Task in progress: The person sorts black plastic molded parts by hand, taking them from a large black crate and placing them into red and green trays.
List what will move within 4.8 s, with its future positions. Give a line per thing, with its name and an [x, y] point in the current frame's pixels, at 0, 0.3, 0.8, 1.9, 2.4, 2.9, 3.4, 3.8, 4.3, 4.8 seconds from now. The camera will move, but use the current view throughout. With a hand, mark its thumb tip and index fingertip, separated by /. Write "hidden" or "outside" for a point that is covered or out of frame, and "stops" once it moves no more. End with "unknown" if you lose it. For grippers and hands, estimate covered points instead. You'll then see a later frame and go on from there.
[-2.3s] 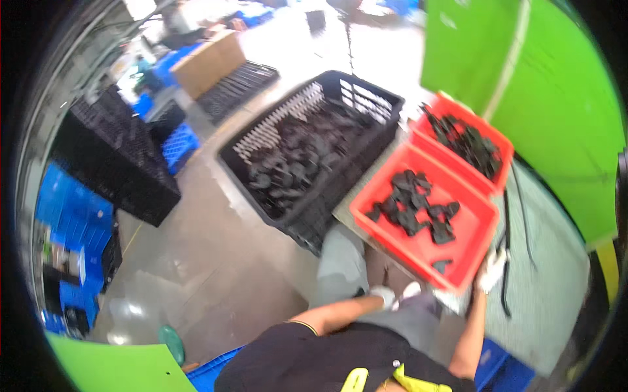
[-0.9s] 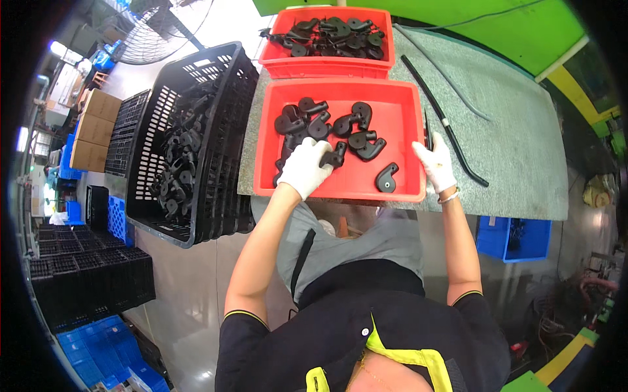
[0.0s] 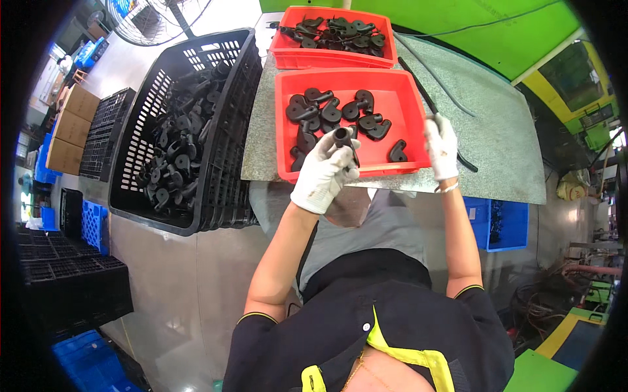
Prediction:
thin black trimming knife: [392, 126] [377, 130] [384, 111] [380, 116] [373, 118] [364, 106] [358, 97] [385, 97] [379, 113] [363, 116]
black plastic caster housing: [343, 144] [357, 149] [366, 140] [355, 127] [349, 129] [325, 122] [208, 113] hidden hidden hidden
black plastic caster housing: [351, 110] [351, 110] [351, 110] [351, 110] [351, 110] [351, 110] [351, 110] [358, 112] [354, 125] [346, 129]
left hand: [349, 149]/[348, 131] [360, 168]/[348, 138] [348, 148]/[350, 130] [362, 129]/[354, 115] [358, 132]/[351, 118] [333, 121]/[327, 110] [217, 110]/[207, 96] [337, 127]/[328, 113] [349, 128]/[347, 119] [350, 131]/[347, 117]
right hand: [427, 123]/[427, 121] [369, 144]/[368, 126] [377, 128]/[367, 121] [381, 141]/[373, 116] [374, 144]/[365, 118] [382, 128]/[382, 114] [363, 112]/[359, 102] [374, 113]/[372, 96] [370, 129]/[363, 110] [367, 134]/[361, 116]

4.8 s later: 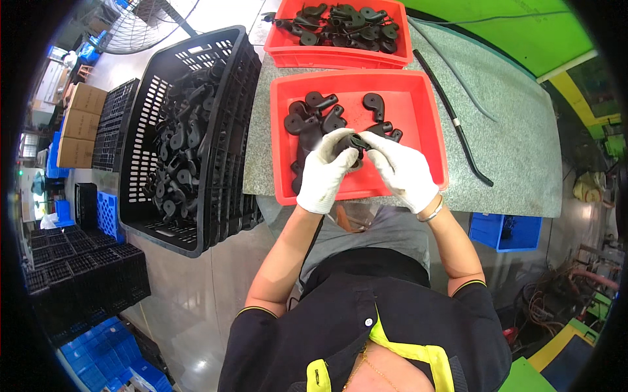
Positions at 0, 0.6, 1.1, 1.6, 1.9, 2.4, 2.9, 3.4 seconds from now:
thin black trimming knife: [364, 146] hidden hidden hidden [400, 103] [372, 146] hidden hidden
black plastic caster housing: [349, 147] [344, 150] [340, 151] [195, 99] hidden hidden hidden hidden
black plastic caster housing: [374, 104] [374, 104] [374, 104] [377, 103] [381, 109] [346, 147] [340, 151] [336, 153]
left hand: [353, 151]/[351, 133] [354, 154]/[349, 137] [353, 157]/[346, 140] [189, 113]/[185, 108] [250, 113]/[249, 117] [356, 152]/[353, 133] [347, 152]/[341, 135] [347, 155]/[340, 141]
right hand: [372, 155]/[366, 133] [365, 165]/[359, 140] [364, 165]/[360, 141] [378, 115]/[394, 118] [391, 110]/[405, 106] [358, 152]/[359, 131] [363, 161]/[358, 139] [359, 164]/[355, 144]

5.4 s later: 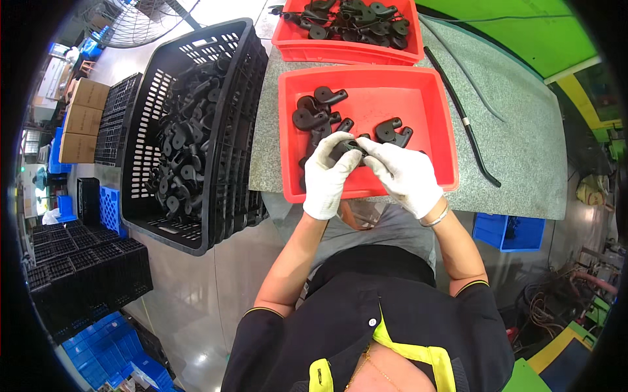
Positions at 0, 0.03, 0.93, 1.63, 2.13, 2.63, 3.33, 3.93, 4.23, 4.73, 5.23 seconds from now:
thin black trimming knife: hidden hidden hidden [384, 149] [387, 151] [393, 145] hidden hidden hidden [370, 127] [355, 144]
black plastic caster housing: [345, 150] [344, 150] [195, 118] hidden hidden hidden hidden hidden hidden hidden hidden
black plastic caster housing: [307, 120] [307, 120] [314, 117] [347, 137] [352, 139] [358, 148] [346, 149] [310, 142] [190, 99] hidden hidden
black plastic caster housing: [328, 96] [328, 96] [328, 96] [328, 96] [328, 96] [328, 96] [328, 96] [328, 96] [329, 95] [339, 140] [340, 147]
left hand: [356, 153]/[350, 135] [356, 153]/[350, 135] [211, 128]/[196, 120] [340, 136]/[345, 132] [333, 139]/[344, 133] [351, 160]/[345, 133] [354, 152]/[348, 133] [318, 137]/[311, 124] [199, 104]/[183, 102] [345, 151]/[328, 128] [344, 148]/[340, 128]
right hand: [369, 162]/[364, 140] [369, 162]/[364, 141] [329, 128]/[324, 112] [362, 159]/[363, 136] [364, 162]/[368, 138] [369, 152]/[370, 136] [371, 161]/[364, 138] [359, 134]/[359, 118] [346, 100]/[343, 91] [353, 137]/[355, 131] [363, 156]/[360, 137]

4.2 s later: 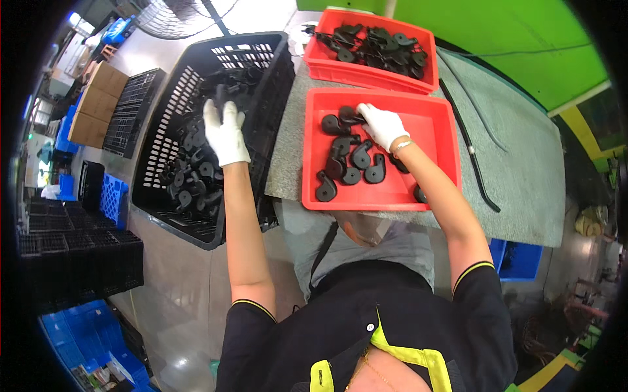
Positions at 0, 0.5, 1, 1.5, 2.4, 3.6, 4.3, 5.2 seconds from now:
thin black trimming knife: hidden [387, 147] [373, 161] hidden hidden hidden [405, 150] [381, 153]
black plastic caster housing: [350, 116] [359, 156] [360, 162] [355, 160] hidden hidden hidden hidden
black plastic caster housing: [334, 125] [334, 125] [334, 125] [334, 125] [342, 122] [357, 162] [285, 149] hidden
left hand: [233, 105]/[216, 100] [363, 167]/[350, 144] [362, 164]/[360, 146] [363, 163]/[359, 149] [274, 136]/[261, 120] [362, 164]/[359, 147] [273, 131]/[274, 132] [354, 171]/[344, 150]
right hand: [365, 122]/[363, 113] [372, 154]/[374, 150] [380, 172]/[378, 155] [375, 174]/[373, 155] [346, 131]/[353, 121] [378, 173]/[375, 154] [399, 155]/[402, 149] [373, 166]/[373, 147]

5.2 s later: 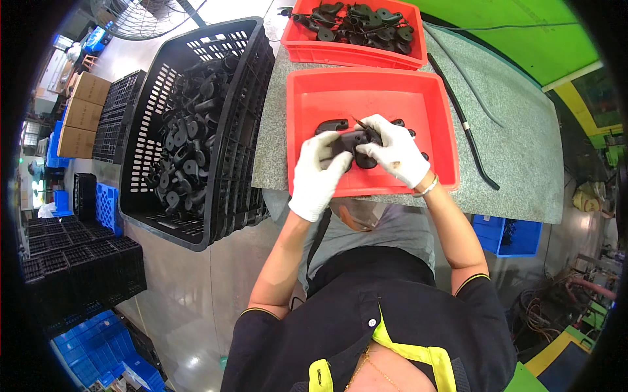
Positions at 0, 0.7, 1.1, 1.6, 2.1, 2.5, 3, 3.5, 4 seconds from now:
thin black trimming knife: [371, 133] hidden hidden [398, 115] [410, 117] [399, 129] [384, 139] [366, 149] hidden
black plastic caster housing: [348, 143] [344, 147] [342, 149] [216, 112] hidden hidden hidden hidden hidden
black plastic caster housing: [392, 131] [392, 131] [392, 131] [392, 131] [384, 125] [372, 136] [354, 140] [351, 147] [346, 149]
left hand: [343, 155]/[331, 133] [349, 149]/[347, 131] [354, 153]/[347, 136] [219, 114]/[205, 106] [302, 139]/[294, 122] [357, 163]/[349, 141] [353, 149]/[349, 129] [355, 150]/[349, 132] [352, 151]/[345, 137]
right hand: [363, 148]/[362, 128] [368, 155]/[363, 137] [365, 159]/[362, 140] [402, 125]/[402, 113] [396, 125]/[397, 122] [389, 126]/[385, 144] [387, 140]/[370, 148] [374, 159]/[370, 138] [369, 159]/[366, 139]

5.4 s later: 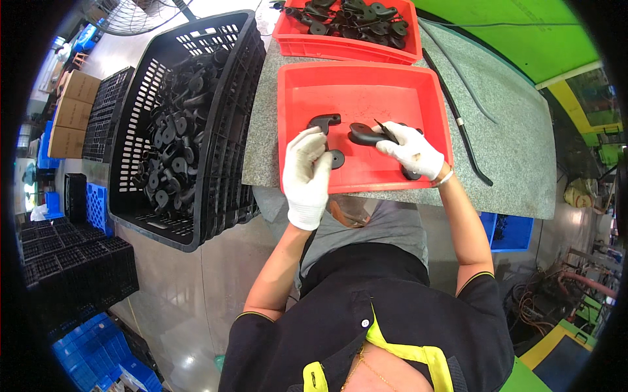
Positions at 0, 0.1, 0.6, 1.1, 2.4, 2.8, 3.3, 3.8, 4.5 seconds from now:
thin black trimming knife: [389, 134] [386, 137] [376, 140] hidden hidden [347, 141] [333, 117] [358, 118] hidden
black plastic caster housing: [365, 135] [361, 138] [356, 148] [352, 143] [336, 148] [321, 147] [180, 104] hidden hidden
black plastic caster housing: [323, 122] [323, 122] [323, 122] [323, 122] [323, 122] [323, 122] [324, 127] [335, 125] [317, 140]
left hand: [327, 155]/[318, 132] [340, 160]/[328, 130] [353, 160]/[348, 137] [344, 150]/[344, 130] [344, 150]/[338, 134] [328, 145]/[319, 133] [188, 114]/[172, 108] [318, 137]/[307, 120] [326, 146]/[321, 126]
right hand: [380, 147]/[377, 133] [375, 148]/[373, 135] [361, 153]/[364, 153] [367, 153]/[364, 132] [357, 160]/[355, 138] [352, 149]/[351, 132] [340, 127]/[343, 114] [351, 125]/[346, 105] [348, 139]/[342, 123]

